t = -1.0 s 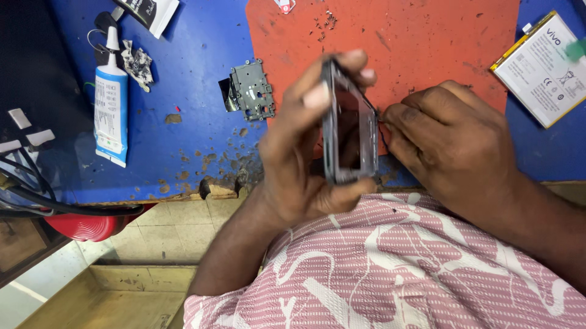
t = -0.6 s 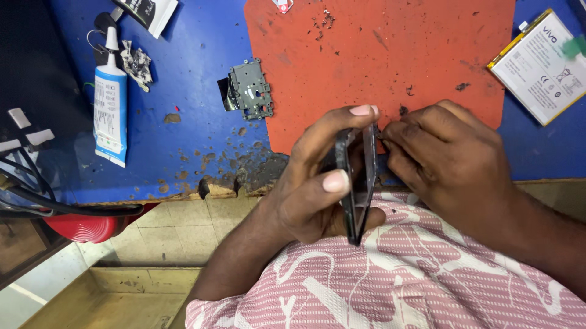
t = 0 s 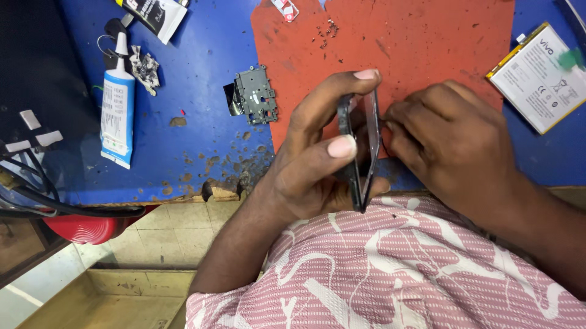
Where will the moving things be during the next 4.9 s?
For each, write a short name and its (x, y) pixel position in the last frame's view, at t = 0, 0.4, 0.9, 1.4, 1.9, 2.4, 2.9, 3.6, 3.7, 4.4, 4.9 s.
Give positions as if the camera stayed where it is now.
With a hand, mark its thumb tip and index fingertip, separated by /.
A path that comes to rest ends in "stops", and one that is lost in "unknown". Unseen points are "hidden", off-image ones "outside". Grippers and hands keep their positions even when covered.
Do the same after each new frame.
black and silver phone chassis: (362, 146) (365, 154) (366, 153) (366, 157) (367, 157) (297, 143) (306, 128) (270, 134) (273, 134) (291, 151) (285, 140)
small metal blade: hidden hidden (377, 112) (376, 127) (392, 138) (413, 152) stops
purple toothbrush: hidden hidden hidden hidden hidden outside outside (510, 47) (508, 56) (536, 41) (403, 203)
left hand: (391, 186)/(354, 143) (397, 193)/(357, 167) (381, 205)/(366, 217) (365, 221)/(368, 230) (366, 217)/(371, 226) (320, 207)/(196, 128) (251, 200)/(223, 43) (206, 204)/(170, 59) (212, 203)/(172, 61) (232, 208)/(199, 76) (243, 204)/(198, 82)
right hand: (388, 133)/(392, 113) (392, 137)/(395, 118) (381, 123)/(384, 105) (387, 139)/(390, 122) (389, 178)/(392, 162) (569, 70)/(560, 68) (530, 57)/(552, 36) (528, 70)/(533, 63) (530, 69)/(535, 61) (516, 83)/(520, 77) (413, 205)/(414, 186)

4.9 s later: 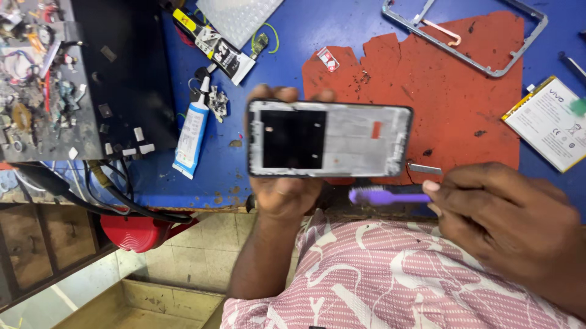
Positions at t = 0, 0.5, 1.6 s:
black and silver phone chassis: (330, 139) (309, 137) (383, 118)
small metal blade: (426, 169) (426, 169) (441, 140)
purple toothbrush: (423, 197) (501, 152) (521, 104)
left hand: (295, 181)/(269, 94) (273, 178)/(247, 95) (383, 101)/(368, 58)
right hand: (432, 210)/(433, 191) (508, 171)/(506, 161) (449, 147)/(458, 141)

